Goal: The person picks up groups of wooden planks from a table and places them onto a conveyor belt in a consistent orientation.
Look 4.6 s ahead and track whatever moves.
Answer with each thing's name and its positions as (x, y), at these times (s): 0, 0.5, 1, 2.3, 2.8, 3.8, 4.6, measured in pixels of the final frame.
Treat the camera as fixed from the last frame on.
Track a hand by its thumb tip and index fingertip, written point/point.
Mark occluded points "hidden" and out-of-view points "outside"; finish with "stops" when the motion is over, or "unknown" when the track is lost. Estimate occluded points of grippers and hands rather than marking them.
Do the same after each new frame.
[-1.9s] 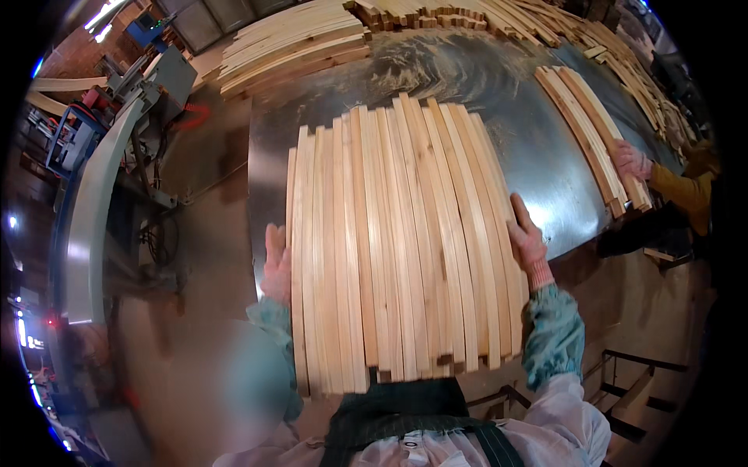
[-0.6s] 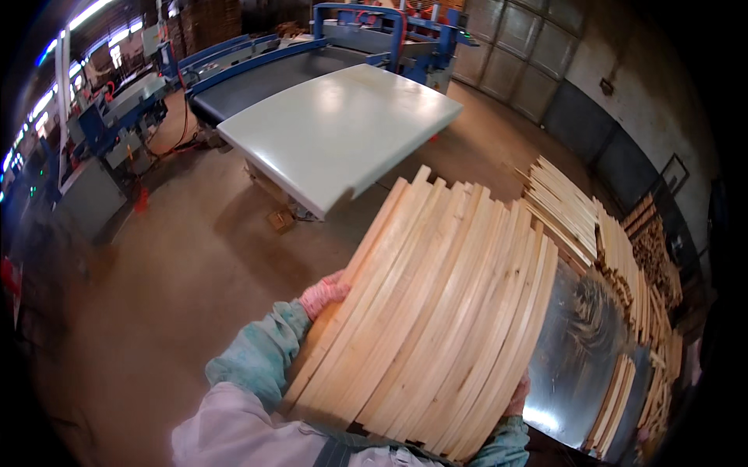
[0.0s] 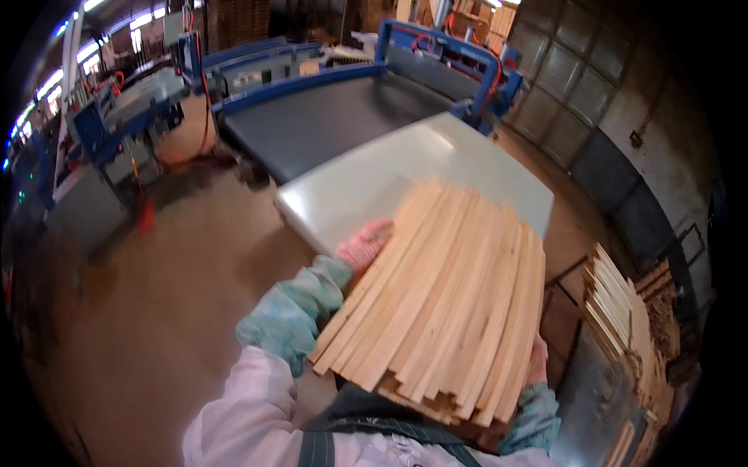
large bundle of wooden planks: (442, 298) (372, 206) (321, 158) (346, 189) stops
small bundle of wooden planks: hidden hidden hidden (399, 216) (463, 271) (473, 262) (494, 229)
left hand: (386, 247)/(388, 228) (322, 166)/(318, 155) (266, 116)/(271, 109) (301, 178)/(313, 162) (394, 238)/(388, 217) (400, 298)/(424, 270) (365, 236)/(397, 212)
right hand: (532, 331)/(521, 322) (441, 208)/(428, 209) (365, 163)/(386, 173) (483, 230)/(481, 230) (520, 289)/(524, 285) (472, 276)/(508, 275) (427, 167)/(459, 152)

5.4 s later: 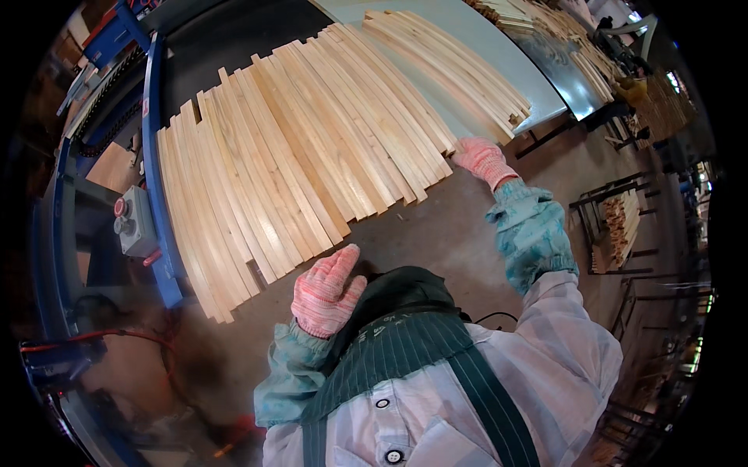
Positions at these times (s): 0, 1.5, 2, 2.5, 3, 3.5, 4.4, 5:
red marking crayon: (152, 258) (239, 218) (424, 99) (185, 206) (421, 194) (334, 215) (167, 253) (150, 263)
left hand: (358, 281)/(354, 250) (223, 261)/(224, 248) (230, 284)/(205, 265) (230, 282)/(206, 262) (138, 227)/(127, 214) (152, 239)/(133, 221) (169, 263)/(158, 250) (226, 291)/(203, 279)
right hand: (456, 158)/(462, 152) (221, 232)/(225, 231) (419, 93)/(433, 99) (176, 222)/(185, 231) (411, 165)/(409, 174) (341, 201)/(333, 190) (258, 300)/(264, 285) (312, 301)/(309, 282)

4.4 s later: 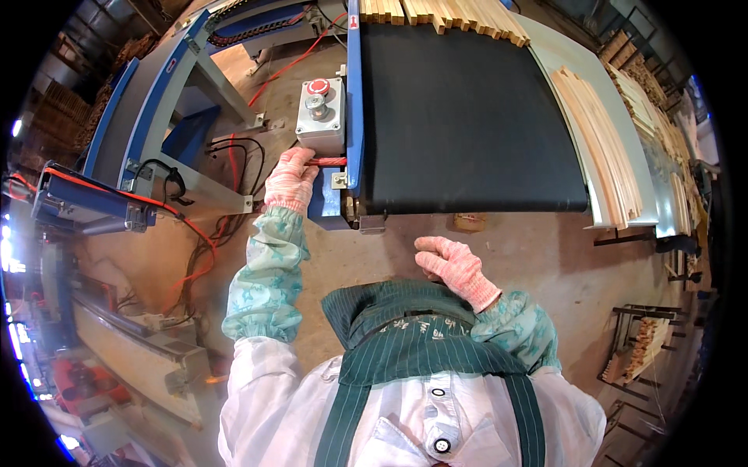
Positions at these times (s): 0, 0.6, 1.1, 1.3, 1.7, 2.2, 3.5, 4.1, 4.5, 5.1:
small bundle of wooden planks: (598, 142) (598, 142) (598, 142) (598, 142) (598, 142) (607, 151) (465, 61) stops
left hand: (316, 172)/(313, 153) (401, 234)/(393, 210) (591, 260)/(605, 240) (598, 251)/(606, 226) (600, 209)/(581, 176) (614, 238)/(607, 200) (431, 276)/(401, 267) (623, 290)/(622, 275) (645, 281)/(643, 279) (644, 235)/(637, 231)
right hand: (420, 257)/(420, 245) (465, 281)/(461, 263) (588, 281)/(585, 272) (599, 268)/(596, 259) (647, 212)/(646, 206) (623, 158)/(623, 152) (487, 188)/(477, 163) (639, 279)/(633, 275) (644, 274)/(640, 271) (649, 297)/(649, 299)

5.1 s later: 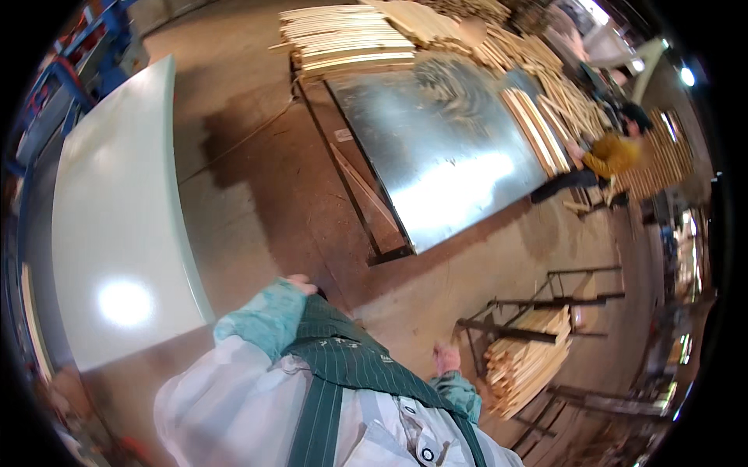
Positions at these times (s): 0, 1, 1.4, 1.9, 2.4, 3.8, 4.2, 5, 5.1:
left hand: (313, 301)/(313, 291) (239, 126)/(237, 132) (212, 82)/(209, 87) (176, 60)/(173, 63) (184, 42)/(182, 44) outside outside outside outside
right hand: (433, 349)/(437, 351) (398, 88)/(401, 92) (294, 0)/(292, 0) (240, 51)/(242, 58) (254, 43)/(254, 49) outside/(252, 4) outside outside outside

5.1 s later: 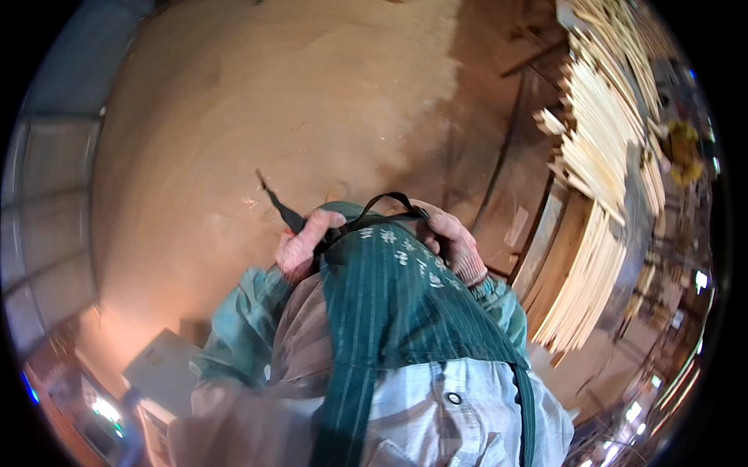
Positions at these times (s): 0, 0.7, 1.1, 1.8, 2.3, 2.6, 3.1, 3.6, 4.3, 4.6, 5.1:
left hand: (324, 214)/(342, 219) (288, 205)/(315, 235) (285, 195)/(312, 224) (325, 194)/(347, 220) (411, 219)/(419, 181) (418, 226)/(441, 202) (392, 205)/(411, 189) (394, 226)/(414, 213) (428, 273)/(434, 265) (485, 324)/(484, 310) (455, 294)/(450, 286)
right hand: (438, 217)/(410, 209) (426, 233)/(410, 222) (413, 256)/(396, 231) (440, 212)/(424, 212) (464, 190)/(427, 206) (485, 210)/(448, 215) (492, 326)/(483, 320) (468, 321)/(461, 318) (518, 328)/(513, 323) (532, 307)/(531, 303) (528, 341)/(528, 337)

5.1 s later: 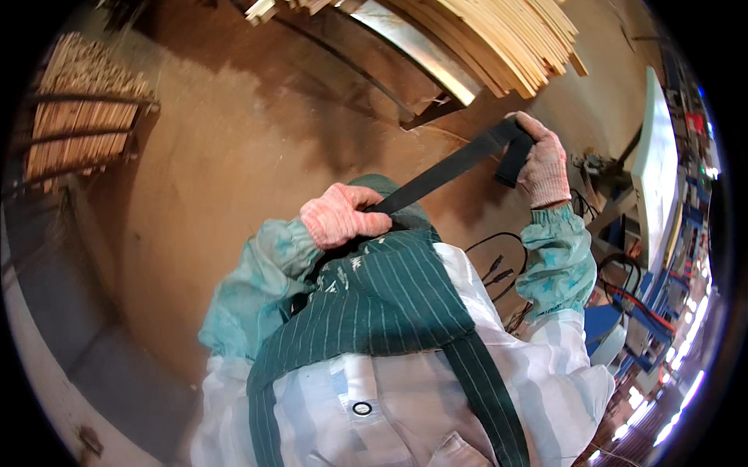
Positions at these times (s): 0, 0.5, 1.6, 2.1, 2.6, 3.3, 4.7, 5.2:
left hand: (386, 225)/(386, 213) (355, 221)/(372, 201) (320, 283)/(319, 261) (317, 246)/(321, 232) (303, 237)/(307, 226) (331, 228)/(327, 185) (391, 232)/(395, 220) (398, 245)/(403, 231)
right hand: (518, 120)/(513, 116) (494, 157)/(491, 157) (388, 247)/(373, 228) (384, 216)/(368, 208) (338, 186)/(331, 196) (350, 221)/(341, 213) (385, 211)/(392, 199) (388, 214)/(381, 203)

